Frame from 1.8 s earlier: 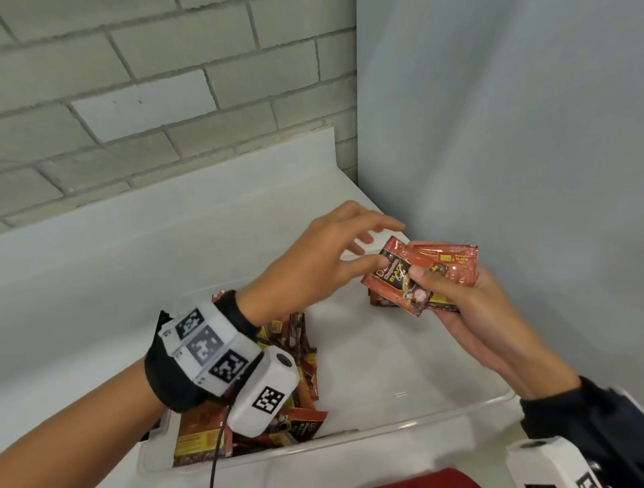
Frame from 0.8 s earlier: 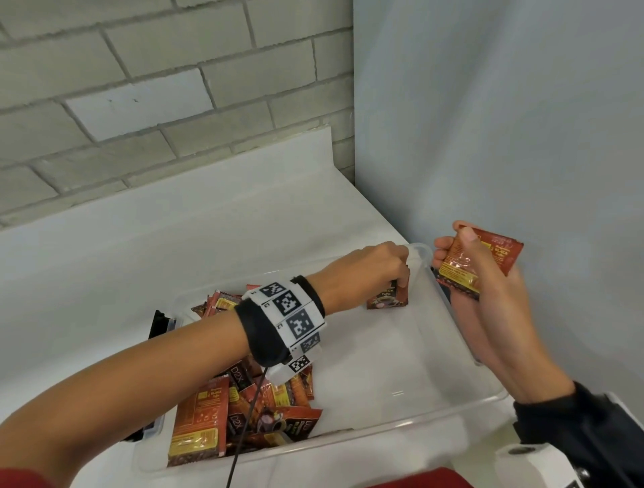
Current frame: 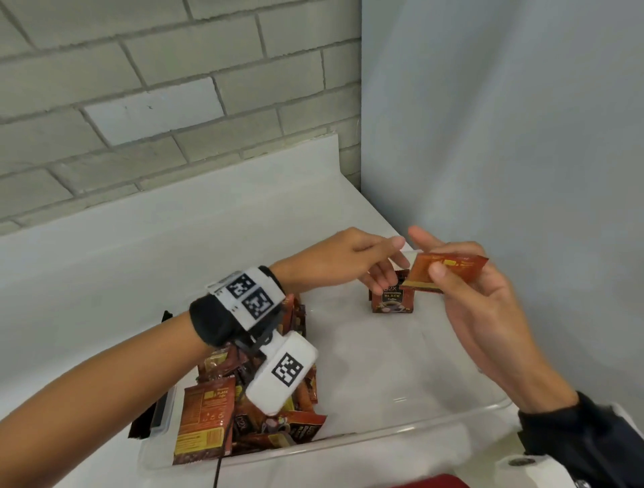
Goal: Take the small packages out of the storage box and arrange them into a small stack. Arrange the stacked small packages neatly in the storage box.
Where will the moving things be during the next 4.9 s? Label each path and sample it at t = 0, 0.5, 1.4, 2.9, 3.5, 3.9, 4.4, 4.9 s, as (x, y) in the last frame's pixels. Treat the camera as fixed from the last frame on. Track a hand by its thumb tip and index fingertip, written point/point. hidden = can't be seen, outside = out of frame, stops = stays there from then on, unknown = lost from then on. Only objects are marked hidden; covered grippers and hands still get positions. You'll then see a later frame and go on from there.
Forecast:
red coffee sachet: (445, 272) (390, 265) (382, 295) (382, 297) (362, 299) stops
bunch of red coffee sachets: hidden hidden hidden hidden (257, 394) (258, 408) (263, 406) (260, 413)
left hand: (400, 243)/(403, 270) (366, 265)/(369, 262) (365, 327)/(373, 315) (374, 335)/(391, 317) (230, 410)/(257, 353) (236, 433)/(252, 382) (245, 416)/(261, 381) (236, 441)/(265, 397)
right hand: (438, 265)/(435, 257) (413, 295)/(406, 249) (392, 285)/(383, 279) (399, 306)/(412, 314) (286, 423)/(281, 379) (279, 443)/(294, 412) (307, 409)/(301, 395) (279, 443)/(282, 415)

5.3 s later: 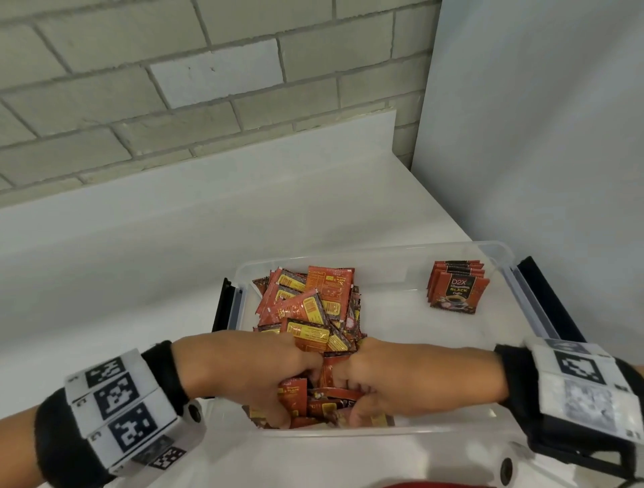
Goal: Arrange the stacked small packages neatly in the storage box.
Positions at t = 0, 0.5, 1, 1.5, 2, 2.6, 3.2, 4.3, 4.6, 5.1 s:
bunch of red coffee sachets: (320, 387) (321, 355) (348, 272) (370, 233) (369, 202) (353, 219) (341, 210) (342, 192) (325, 194) (353, 194)
left hand: (297, 419)/(323, 377) (292, 371)/(322, 329) (347, 269)/(349, 227) (363, 150)/(360, 177) (375, 186)/(399, 177) (371, 240)/(377, 206) (347, 211)/(344, 192) (328, 192)/(331, 177) (324, 186)/(324, 166) (346, 209)/(343, 187)
right hand: (345, 419)/(349, 396) (318, 337)/(335, 339) (351, 277)/(357, 217) (374, 182)/(382, 181) (394, 154)/(387, 159) (368, 180)/(362, 189) (373, 216)/(372, 211) (381, 188)/(376, 187) (358, 208)/(346, 208) (388, 182)/(385, 165)

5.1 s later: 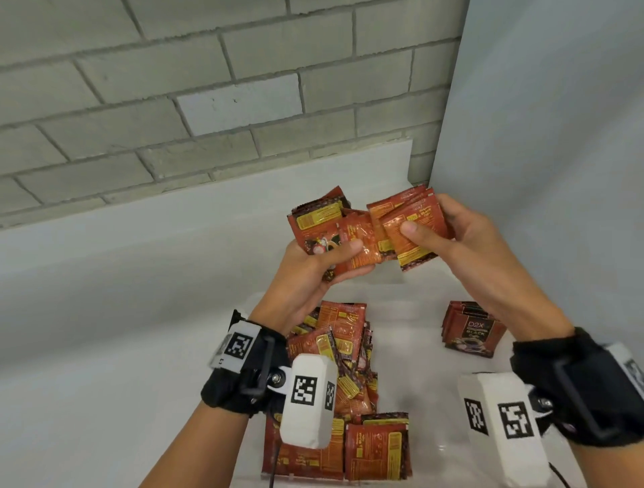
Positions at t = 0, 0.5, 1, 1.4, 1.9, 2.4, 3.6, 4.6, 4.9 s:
bunch of red coffee sachets: (367, 231) (365, 246) (363, 248) (361, 255) (363, 243) (366, 245) (378, 231) (380, 251) (396, 228)
left hand: (360, 246)/(358, 223) (360, 241)/(363, 230) (356, 235)/(362, 230) (336, 214)/(368, 229) (346, 228)/(351, 221) (360, 232)/(368, 232) (343, 217)/(359, 258) (343, 172)/(346, 248) (368, 148)/(376, 184)
right hand: (404, 223)/(401, 205) (392, 249)/(393, 233) (387, 263)/(377, 223) (370, 273)/(370, 239) (389, 253)/(381, 232) (378, 245)/(370, 227) (398, 229)/(385, 218) (386, 247)/(364, 240) (408, 217)/(377, 214)

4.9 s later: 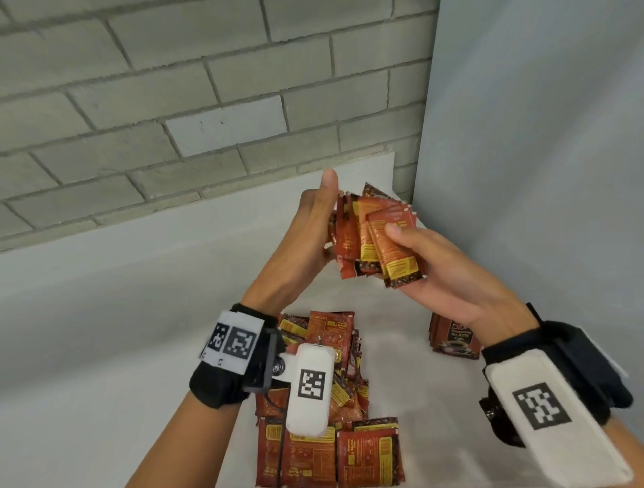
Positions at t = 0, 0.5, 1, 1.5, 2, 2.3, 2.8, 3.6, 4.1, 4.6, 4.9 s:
bunch of red coffee sachets: (374, 237) (384, 238) (422, 217) (394, 251) (398, 265) (392, 270) (395, 277) (420, 307) (443, 290) (459, 304) (475, 308)
red coffee sachet: hidden hidden hidden hidden hidden hidden hidden hidden (417, 281) (406, 272) (411, 299)
left hand: (341, 165)/(356, 197) (413, 231)/(423, 227) (434, 280)/(406, 147) (416, 296)/(398, 207) (428, 315)/(390, 198) (423, 309)/(424, 238) (416, 307)/(419, 249) (437, 362)/(434, 234) (406, 279)/(401, 239) (392, 277)/(382, 260) (394, 285)/(398, 281)
right hand: (383, 227)/(356, 225) (386, 228)/(356, 232) (388, 218)/(410, 202) (382, 260)/(383, 231) (366, 256)/(380, 215) (350, 280)/(363, 249) (360, 300)/(360, 256) (387, 311)/(376, 295) (438, 287)/(401, 267) (451, 297)/(407, 274) (469, 276)/(417, 269)

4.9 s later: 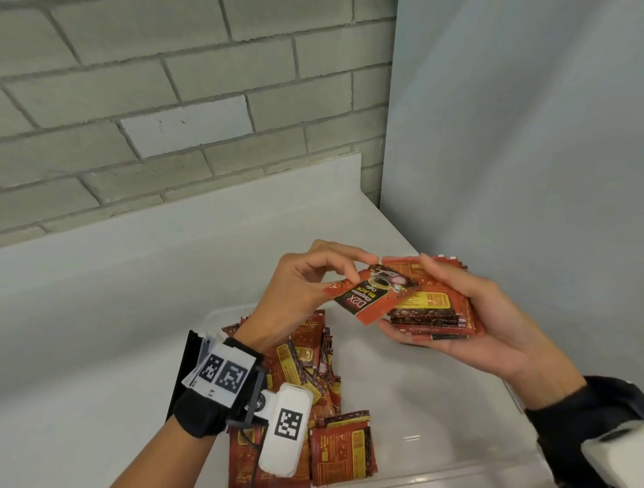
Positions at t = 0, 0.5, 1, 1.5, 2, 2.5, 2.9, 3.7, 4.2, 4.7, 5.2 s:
bunch of red coffee sachets: (433, 299) (468, 285) (539, 288) (519, 304) (513, 306) (493, 319) (471, 326) (485, 339) (492, 323) (532, 313) (527, 314)
red coffee sachet: (372, 293) (426, 262) (425, 272) (436, 328) (439, 331) (437, 329) (437, 329) (437, 329) (437, 329) hidden hidden
red coffee sachet: hidden hidden hidden hidden hidden hidden hidden (449, 317) (470, 295) (446, 323) (443, 331)
left hand: (360, 281)/(362, 277) (391, 256)/(385, 230) (391, 270)/(400, 255) (422, 325)/(439, 333) (433, 330)/(441, 320) (441, 275)/(450, 271) (446, 328)/(463, 275) (424, 301)/(430, 300) (427, 280)/(427, 248) (421, 327)/(441, 323) (434, 336)/(440, 324)
right hand: (425, 268)/(380, 264) (449, 268)/(435, 254) (519, 272)/(522, 252) (503, 289)/(486, 263) (502, 291)/(483, 265) (490, 314)/(448, 281) (537, 283)/(440, 273) (507, 322)/(442, 300) (470, 302)/(466, 279) (526, 286)/(522, 270) (521, 288)/(518, 269)

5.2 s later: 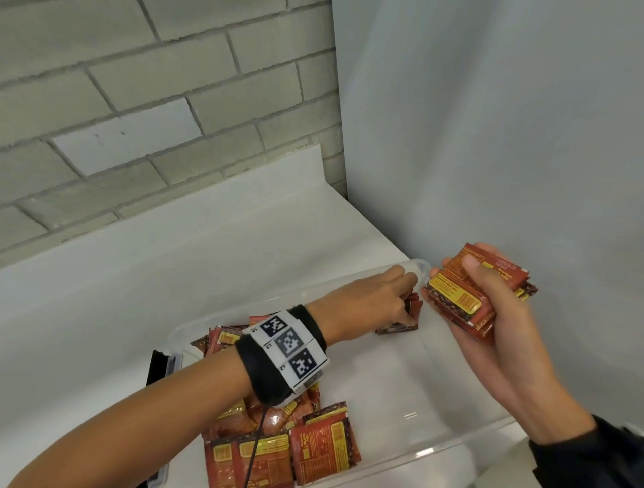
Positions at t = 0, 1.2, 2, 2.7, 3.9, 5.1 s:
bunch of red coffee sachets: (479, 288) (448, 300) (442, 325) (451, 315) (475, 296) (440, 302)
red coffee sachet: (401, 316) (384, 323) (384, 323) (384, 323) hidden hidden
red coffee sachet: hidden hidden (404, 307) (421, 290) (400, 317) (388, 321)
left hand: (403, 319)/(408, 306) (417, 265)/(421, 255) (389, 290)/(401, 286) (410, 302)/(412, 262) (395, 319)/(399, 309) (407, 272)/(413, 259)
right hand: (470, 263)/(468, 244) (446, 271)/(438, 254) (449, 313)/(398, 284) (423, 309)/(414, 267) (476, 258)/(471, 252) (435, 277)/(411, 254)

